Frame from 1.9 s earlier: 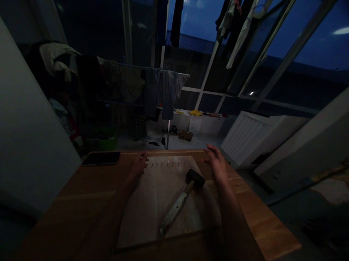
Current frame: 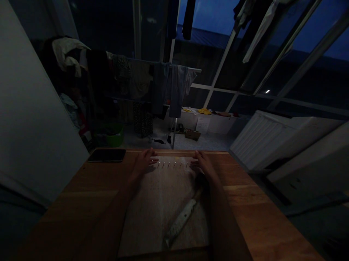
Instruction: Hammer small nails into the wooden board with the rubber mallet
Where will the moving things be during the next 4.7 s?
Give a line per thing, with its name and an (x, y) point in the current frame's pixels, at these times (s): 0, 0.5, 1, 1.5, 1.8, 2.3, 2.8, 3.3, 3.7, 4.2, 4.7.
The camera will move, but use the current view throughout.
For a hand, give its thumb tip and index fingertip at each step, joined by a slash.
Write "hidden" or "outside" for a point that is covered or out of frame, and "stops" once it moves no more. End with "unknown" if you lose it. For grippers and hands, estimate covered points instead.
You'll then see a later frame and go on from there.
left hand: (153, 146)/(153, 153) (157, 150)/(157, 159) (157, 150)/(158, 158) (165, 166)/(168, 164) (164, 163)/(167, 164) (164, 163)/(165, 163) (164, 162)/(164, 162) (166, 174)/(166, 168) (169, 174)/(169, 167) (165, 167)/(166, 163) (145, 211)/(149, 201)
right hand: (195, 150)/(194, 153) (191, 149)/(190, 151) (184, 151)/(184, 154) (181, 164)/(179, 163) (181, 164)/(175, 160) (173, 163)/(169, 165) (172, 166)/(167, 168) (171, 174)/(167, 176) (167, 171)/(166, 173) (178, 155)/(177, 159) (210, 191)/(205, 185)

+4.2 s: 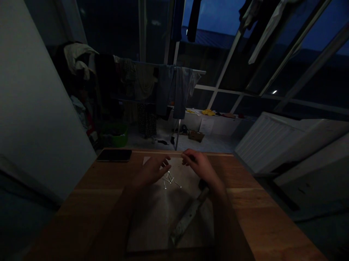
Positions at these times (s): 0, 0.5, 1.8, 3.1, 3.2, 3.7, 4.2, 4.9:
rubber mallet with black head: (195, 207) (195, 207) (169, 231) (210, 237) stops
pale wooden board: (179, 198) (177, 194) (152, 218) (153, 222) stops
left hand: (171, 167)/(171, 163) (150, 209)/(155, 199) (145, 204)/(146, 187) (188, 216)/(190, 210) (189, 216)/(191, 211) (192, 205)/(193, 204) (185, 175)/(186, 175) (185, 178)/(187, 178)
right hand: (183, 156)/(182, 160) (214, 191)/(210, 185) (181, 229)/(178, 210) (202, 220)/(201, 204) stops

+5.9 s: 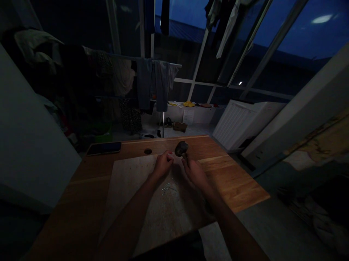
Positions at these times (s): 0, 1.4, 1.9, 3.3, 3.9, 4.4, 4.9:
rubber mallet with black head: (192, 175) (193, 183) (193, 184) (193, 184) (191, 181) (181, 178) (188, 180)
left hand: (172, 160)/(173, 154) (173, 161)/(172, 156) (171, 182)/(173, 182) (166, 162)/(168, 163) (166, 162)/(168, 158) (165, 162)/(168, 155) (166, 162)/(168, 154)
right hand: (183, 159)/(181, 158) (187, 169)/(185, 168) (187, 169)/(184, 168) (186, 169)/(185, 168) (183, 165)/(181, 164) (172, 163)/(170, 161) (181, 166)/(178, 162)

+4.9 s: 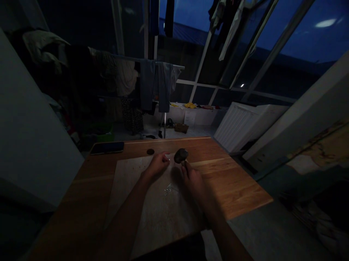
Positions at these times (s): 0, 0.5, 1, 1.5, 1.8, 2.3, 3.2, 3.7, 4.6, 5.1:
rubber mallet with black head: (190, 181) (194, 192) (194, 191) (194, 191) (194, 191) (194, 192) (177, 181) (187, 190) (190, 193) (191, 193)
left hand: (168, 162)/(170, 155) (173, 162)/(173, 162) (173, 189)/(179, 188) (161, 160)/(163, 156) (162, 163)/(165, 160) (161, 164)/(163, 162) (162, 163)/(164, 156) (163, 163)/(162, 159) (167, 190)/(167, 193) (166, 181)/(170, 183)
right hand: (183, 167)/(180, 163) (189, 176)/(186, 173) (189, 176)/(186, 174) (189, 176)/(186, 172) (189, 176)/(186, 173) (189, 176)/(186, 173) (168, 166)/(167, 164) (179, 176)/(176, 172) (183, 178)/(179, 177) (183, 178)/(179, 175)

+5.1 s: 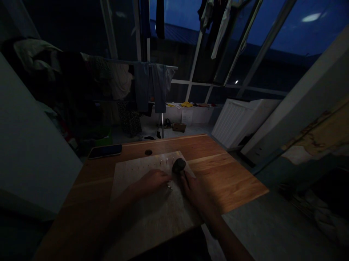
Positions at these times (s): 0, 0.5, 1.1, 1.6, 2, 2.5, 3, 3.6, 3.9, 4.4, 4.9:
rubber mallet with black head: (190, 190) (190, 190) (175, 178) (171, 180) (188, 189) (187, 189) (187, 189) (177, 181) (165, 179) (181, 183) (185, 188)
left hand: (165, 180)/(169, 181) (155, 163)/(156, 164) (155, 164)/(157, 158) (155, 164)/(156, 158) (168, 185)/(172, 186) (165, 180)/(171, 182) (150, 165)/(150, 164) (151, 165)/(152, 161) (151, 165)/(152, 160) (155, 166)/(156, 161) (173, 189)/(175, 191)
right hand: (182, 176)/(178, 173) (183, 176)/(178, 175) (165, 164)/(163, 162) (163, 167)/(161, 164) (180, 176)/(175, 173) (179, 176)/(175, 172) (179, 176)/(175, 172) (167, 169)/(165, 167) (155, 167)/(154, 165) (172, 170)/(169, 169) (178, 175)/(174, 173)

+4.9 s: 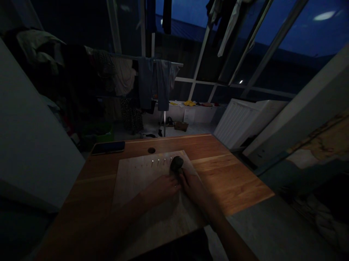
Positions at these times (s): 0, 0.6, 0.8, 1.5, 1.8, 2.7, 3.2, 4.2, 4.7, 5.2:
rubber mallet with black head: (189, 188) (188, 188) (188, 187) (185, 187) (170, 178) (186, 188) (188, 190) (178, 184) (161, 177) (161, 177)
left hand: (175, 188)/(178, 190) (146, 159)/(147, 159) (147, 164)/(147, 163) (148, 165)/(147, 165) (148, 165)/(147, 165) (156, 168)/(159, 166) (176, 188)/(180, 191) (144, 164)/(144, 161) stops
right hand: (181, 174)/(177, 172) (180, 174)/(176, 170) (181, 174)/(176, 170) (177, 174)/(173, 171) (160, 166)/(157, 163) (179, 174)/(174, 171) (181, 177)/(176, 173) (169, 173)/(165, 171) (149, 166)/(147, 163) (149, 166)/(147, 164)

